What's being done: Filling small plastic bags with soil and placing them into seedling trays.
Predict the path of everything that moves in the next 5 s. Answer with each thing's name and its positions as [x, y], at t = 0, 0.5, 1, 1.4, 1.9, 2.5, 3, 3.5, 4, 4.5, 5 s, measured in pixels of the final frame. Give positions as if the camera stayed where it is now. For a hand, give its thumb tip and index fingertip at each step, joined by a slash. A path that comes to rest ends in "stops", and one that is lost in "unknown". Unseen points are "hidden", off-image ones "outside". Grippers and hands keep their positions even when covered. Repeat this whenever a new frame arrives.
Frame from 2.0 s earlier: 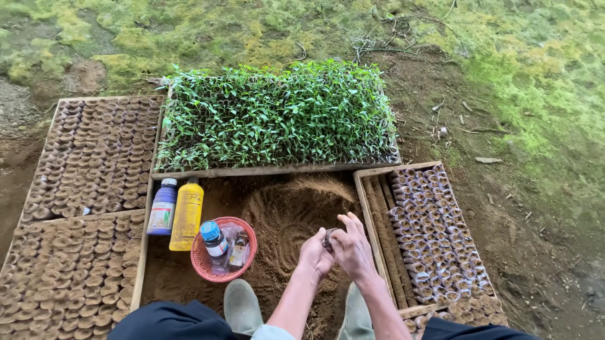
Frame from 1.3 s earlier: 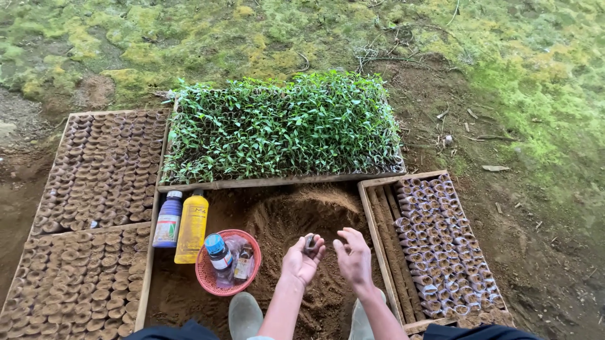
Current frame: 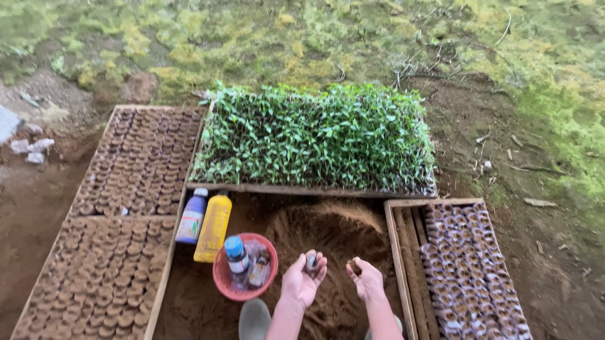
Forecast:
right hand: [359, 259]/[356, 259] [346, 254]/[340, 252] [334, 258]/[327, 253] [324, 259]/[317, 252] [319, 275]/[320, 271] [319, 265]/[322, 254] [337, 257]/[344, 249] [349, 261]/[366, 257] [333, 279]/[331, 261] [342, 291]/[338, 289] [327, 264]/[325, 257]

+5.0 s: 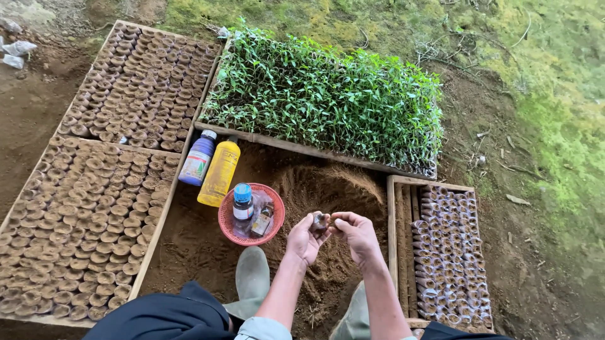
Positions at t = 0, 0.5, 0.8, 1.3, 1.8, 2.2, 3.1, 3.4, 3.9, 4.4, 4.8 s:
small soil-filled plastic bag: [320, 222] [318, 222] [319, 221] [320, 221] [320, 226] [319, 223] [320, 231] [317, 231] [309, 229] [306, 228] [316, 222]
left hand: [309, 213]/[317, 211] [310, 214]/[318, 211] [309, 214]/[318, 210] [308, 215]/[318, 211] [311, 215]/[321, 218] [309, 213]/[321, 214] [312, 218]/[321, 217] [309, 221]/[316, 218] [298, 223]/[307, 220] [297, 223]/[304, 220] [305, 214]/[313, 213]
right hand: [336, 221]/[334, 214] [329, 220]/[325, 212] [331, 219]/[326, 212] [333, 219]/[325, 209] [322, 213]/[319, 212] [320, 222]/[324, 211] [320, 225]/[321, 220] [322, 227]/[324, 223] [328, 261]/[340, 266] [314, 264]/[311, 262] [337, 229]/[333, 224]

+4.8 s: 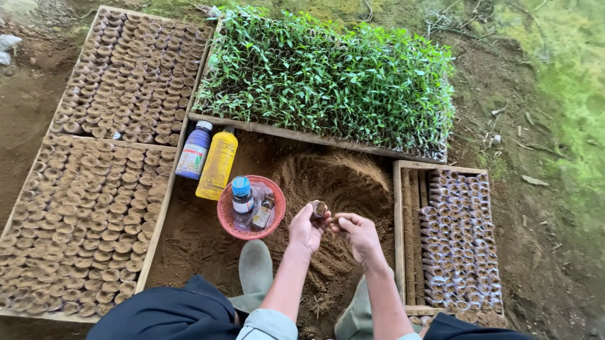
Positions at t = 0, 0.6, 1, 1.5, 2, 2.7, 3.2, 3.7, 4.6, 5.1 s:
small soil-filled plastic bag: [319, 211] [327, 205] [327, 208] [329, 214] [329, 208] [331, 213] [331, 215] [331, 218] [334, 216] [340, 221]
left hand: [307, 203]/[315, 201] [319, 198]/[326, 196] [317, 198]/[327, 198] [321, 201]/[332, 199] [320, 199]/[330, 194] [320, 203]/[331, 199] [322, 202]/[331, 201] [322, 202]/[334, 204] [320, 204]/[335, 203] [332, 215]/[339, 212]
right hand: [340, 219]/[336, 214] [339, 206]/[335, 197] [340, 208]/[341, 202] [332, 206]/[327, 202] [335, 211]/[339, 205] [335, 217]/[333, 220] [335, 218]/[332, 220] [342, 211]/[345, 211] [357, 214]/[353, 209] [343, 215]/[342, 211]

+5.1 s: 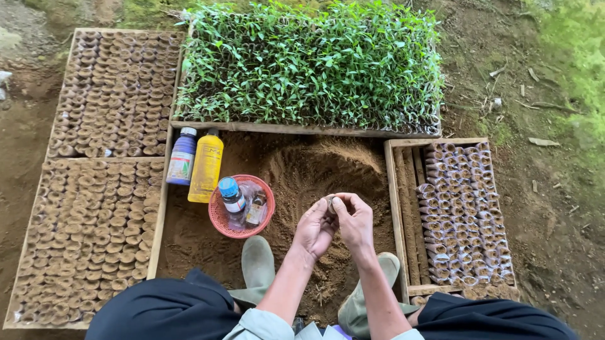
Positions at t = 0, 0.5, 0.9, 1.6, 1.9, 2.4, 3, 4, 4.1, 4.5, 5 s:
small soil-filled plastic bag: [331, 206] [351, 214] [393, 207] [412, 193] [415, 190] [414, 189] [420, 187] hidden hidden hidden hidden
left hand: [323, 200]/[330, 196] [345, 207]/[348, 207] [375, 204]/[381, 205] [405, 192]/[399, 188] [413, 188]/[407, 185] [401, 193]/[398, 189] [383, 205]/[382, 200] [318, 223]/[314, 221] [311, 224]/[309, 223] [299, 222]/[304, 226] [288, 216]/[293, 217]
right hand: [331, 199]/[330, 195] [358, 207]/[351, 203] [400, 202]/[397, 199] [419, 189]/[416, 187] [418, 189]/[415, 187] [420, 188]/[413, 184] [430, 186]/[424, 180] [329, 231]/[332, 227] [324, 226]/[325, 224] [272, 202]/[273, 202] [265, 204]/[266, 205]

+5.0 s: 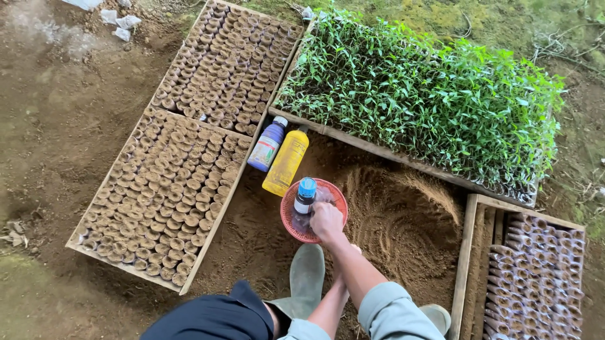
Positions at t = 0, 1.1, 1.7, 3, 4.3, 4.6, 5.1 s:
small clear plastic bag: hidden [345, 220] [369, 245] [379, 253] [407, 254] [402, 253] [392, 256]
left hand: [338, 234]/[343, 237] [318, 218]/[334, 225] [338, 222]/[337, 225] [369, 242]/[363, 231] [404, 256]/[399, 261] [405, 259]/[400, 265] [387, 240]/[385, 242]
right hand: [316, 213]/[316, 214] [351, 227]/[355, 215] [378, 244]/[383, 236] [391, 252]/[396, 244] [416, 262]/[422, 252] [411, 258]/[412, 253] [404, 254]/[404, 250]

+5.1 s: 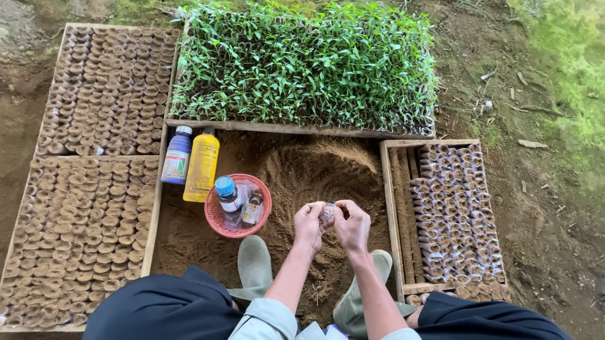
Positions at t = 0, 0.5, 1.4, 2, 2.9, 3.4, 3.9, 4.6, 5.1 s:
small clear plastic bag: [327, 214] [309, 211] [301, 210] [308, 208] [310, 209] [311, 207] [312, 203] stops
left hand: [322, 202]/[321, 204] [301, 203]/[302, 203] [293, 203]/[294, 203] [297, 200]/[300, 201] [299, 200]/[303, 200] [301, 197]/[303, 199] [299, 194]/[303, 196] [302, 191]/[305, 193] [302, 193]/[308, 195]
right hand: [334, 208]/[333, 205] [331, 197]/[331, 190] [330, 219]/[325, 214] [329, 202]/[325, 201] [319, 208]/[316, 205] [323, 206]/[319, 201] [327, 205]/[320, 196] [323, 203]/[316, 194] [322, 201]/[324, 198]

